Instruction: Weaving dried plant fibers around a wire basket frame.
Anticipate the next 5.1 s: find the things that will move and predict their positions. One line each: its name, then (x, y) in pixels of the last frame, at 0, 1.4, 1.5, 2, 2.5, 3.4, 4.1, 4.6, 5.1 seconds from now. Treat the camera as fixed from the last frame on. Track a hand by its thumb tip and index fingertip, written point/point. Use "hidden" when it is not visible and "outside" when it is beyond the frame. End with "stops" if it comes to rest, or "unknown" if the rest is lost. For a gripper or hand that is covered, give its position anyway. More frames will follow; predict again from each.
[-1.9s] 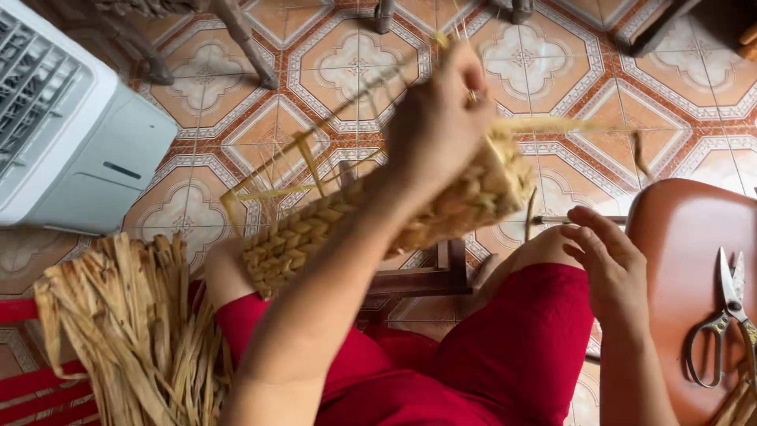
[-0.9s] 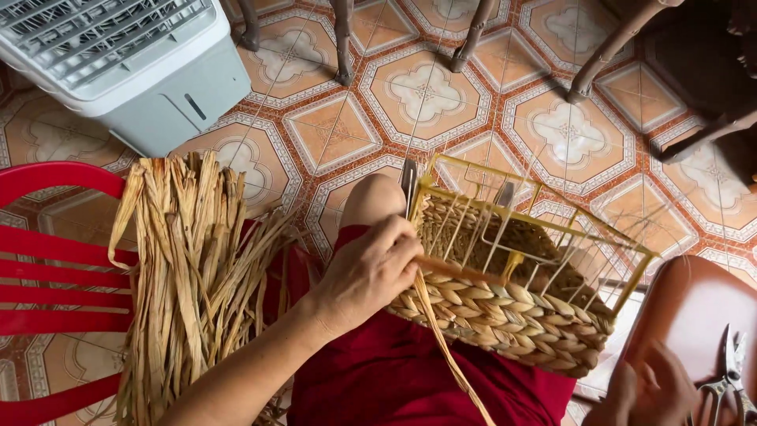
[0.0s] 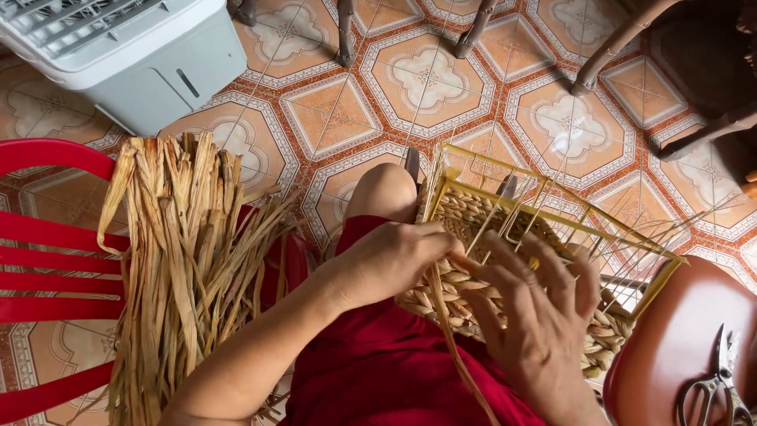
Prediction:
wire-frame woven basket: (532, 266) (529, 269) (529, 264) (536, 267) (552, 271) (545, 272) (527, 264) stops
left hand: (438, 256)/(456, 252) (457, 246)/(461, 244) (466, 250)/(464, 253) (469, 244)/(473, 241) (469, 243)/(465, 223) (487, 262)/(482, 261) (355, 207)/(362, 197) (204, 243)/(174, 249) (165, 221)/(161, 205)
right hand: (465, 286)/(479, 263) (509, 277)/(497, 274) (492, 304)/(492, 290) (526, 315)/(525, 292) (478, 328)/(496, 298) (478, 299)/(486, 283) (583, 312)/(590, 299) unknown

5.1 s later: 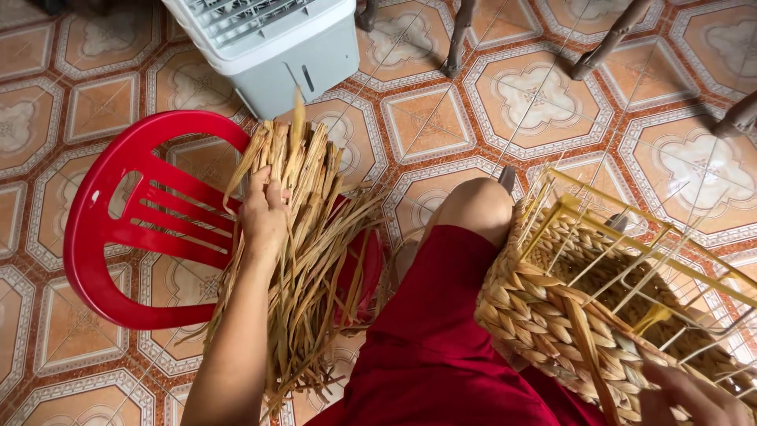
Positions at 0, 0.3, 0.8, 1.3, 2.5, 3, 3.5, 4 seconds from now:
wire-frame woven basket: (615, 308) (642, 323) (663, 316) (683, 329) (669, 329) (668, 319) (674, 324) (662, 321)
dried fiber strand: (290, 148) (323, 180) outside (694, 333) (710, 395) (700, 401) (706, 376) (715, 387)
left hand: (272, 183)/(271, 169) (289, 165)/(290, 168) (569, 367)/(576, 357) (596, 321)/(595, 309) (603, 353)/(607, 339) (591, 314)/(604, 299) (624, 339)/(642, 326) (616, 319)/(624, 290)
right hand: (650, 390)/(652, 371) (637, 385)/(637, 372) outside unknown

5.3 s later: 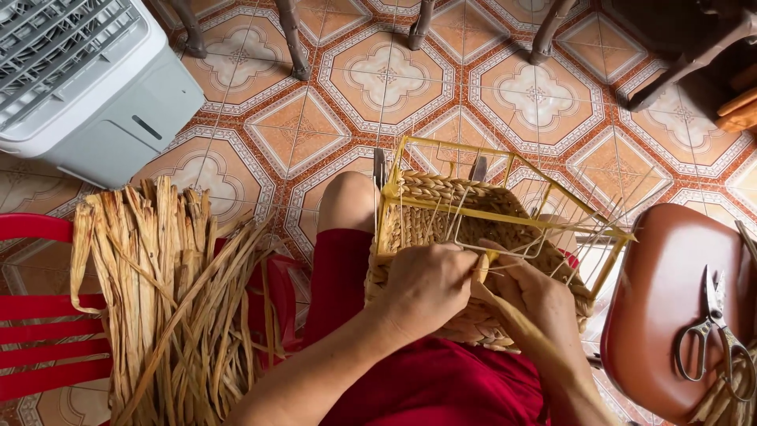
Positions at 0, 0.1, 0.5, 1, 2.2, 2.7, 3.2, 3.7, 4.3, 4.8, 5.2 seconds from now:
dried fiber strand: (520, 325) (552, 335) (468, 341) (468, 341) (439, 304) (549, 313) (621, 302) (629, 340) (546, 371) (553, 370) (572, 292)
left hand: (483, 263)/(468, 271) (478, 260)/(467, 270) (387, 238)/(392, 231) (412, 247)/(408, 241) (453, 280)/(441, 270) (433, 268)/(431, 259) (451, 278)/(457, 266) (498, 276)/(503, 272) (488, 303)/(493, 287) (502, 265)/(503, 262) (529, 285)/(530, 276)
right hand: (495, 281)/(499, 252) (487, 276)/(497, 254) (510, 266)/(506, 251) (524, 270)/(520, 256) (550, 291)/(545, 281) (587, 338)/(582, 319) (677, 369)/(628, 359) (635, 314)/(601, 316) (509, 263)/(514, 270) (545, 337)/(543, 311) (585, 312)/(602, 291)

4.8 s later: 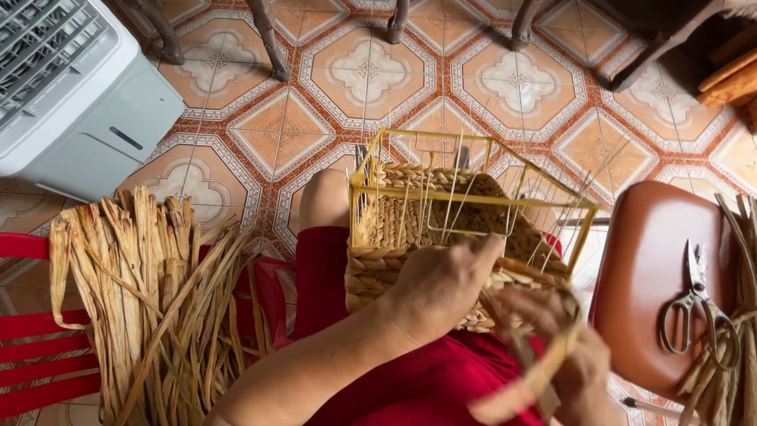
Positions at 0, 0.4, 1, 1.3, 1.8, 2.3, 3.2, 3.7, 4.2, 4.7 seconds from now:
dried fiber strand: (520, 349) (535, 273) (681, 301) (600, 305) (638, 313) (560, 281) (598, 256) (559, 344) (562, 277) (564, 273)
left hand: (481, 253)/(482, 249) (504, 269)/(505, 261) (514, 296)/(507, 283) (493, 272)/(488, 268) (511, 264)/(503, 262) (509, 258)/(509, 257) (509, 270)/(500, 263) (525, 268)/(518, 261) (528, 256)/(526, 264) (522, 287)/(531, 215)
right hand: (524, 320)/(520, 294) (565, 294)/(581, 272) (557, 315)/(565, 291) (516, 274)/(503, 255) (551, 307)/(547, 287) (595, 304)/(603, 300) (552, 277)/(551, 248) (586, 298)/(565, 287) (580, 297)/(587, 287) (573, 355)/(556, 334)

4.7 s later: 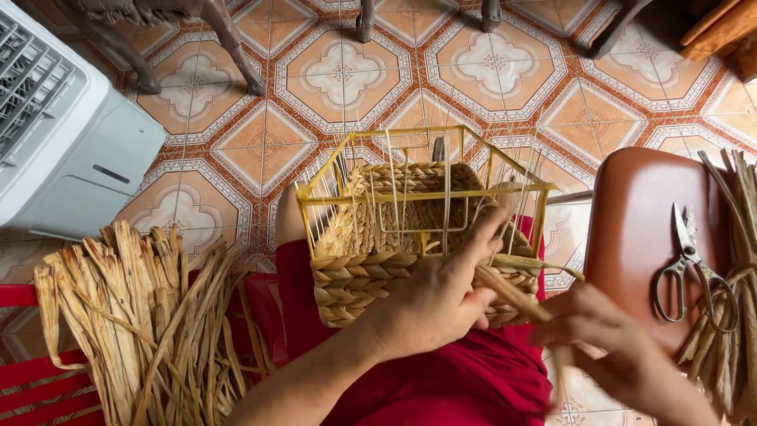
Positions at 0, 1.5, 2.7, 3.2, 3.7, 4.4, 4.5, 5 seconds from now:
dried fiber strand: (532, 264) (532, 320) hidden hidden hidden hidden hidden hidden
left hand: (492, 282)/(493, 208) (511, 249)/(509, 240) (522, 247)/(513, 250) (529, 243)/(522, 239) (539, 263)/(546, 236) (528, 251)/(533, 242) (511, 247)/(533, 225) (521, 239)/(513, 213)
right hand: (557, 343)/(536, 325) (572, 270)/(580, 253) (540, 231)/(531, 207) (559, 230)/(543, 223) (577, 281)/(581, 263) (533, 242)/(537, 229) (530, 238)/(537, 224) (524, 260)/(523, 221)

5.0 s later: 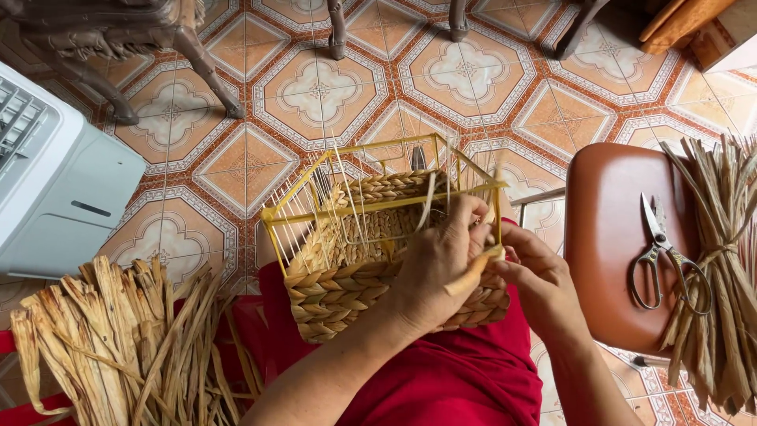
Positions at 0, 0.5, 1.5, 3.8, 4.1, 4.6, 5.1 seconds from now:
wire-frame woven basket: (388, 239) (393, 239) (402, 242) (435, 248) (396, 252) (396, 252) (389, 244)
dried fiber strand: hidden hidden hidden (199, 275) (344, 328) (456, 295) (526, 293)
left hand: (496, 242)/(486, 218) (491, 232)/(482, 219) (443, 332)/(461, 337) (147, 330)/(172, 324) (277, 340)/(287, 335) (449, 306)/(452, 284) (482, 269)/(475, 257)
right hand: (504, 262)/(500, 223) (503, 262)/(507, 226) (497, 260)/(492, 236) (555, 303)/(558, 261) (439, 337)/(447, 303) (511, 277)/(508, 257) (507, 284)/(511, 277)

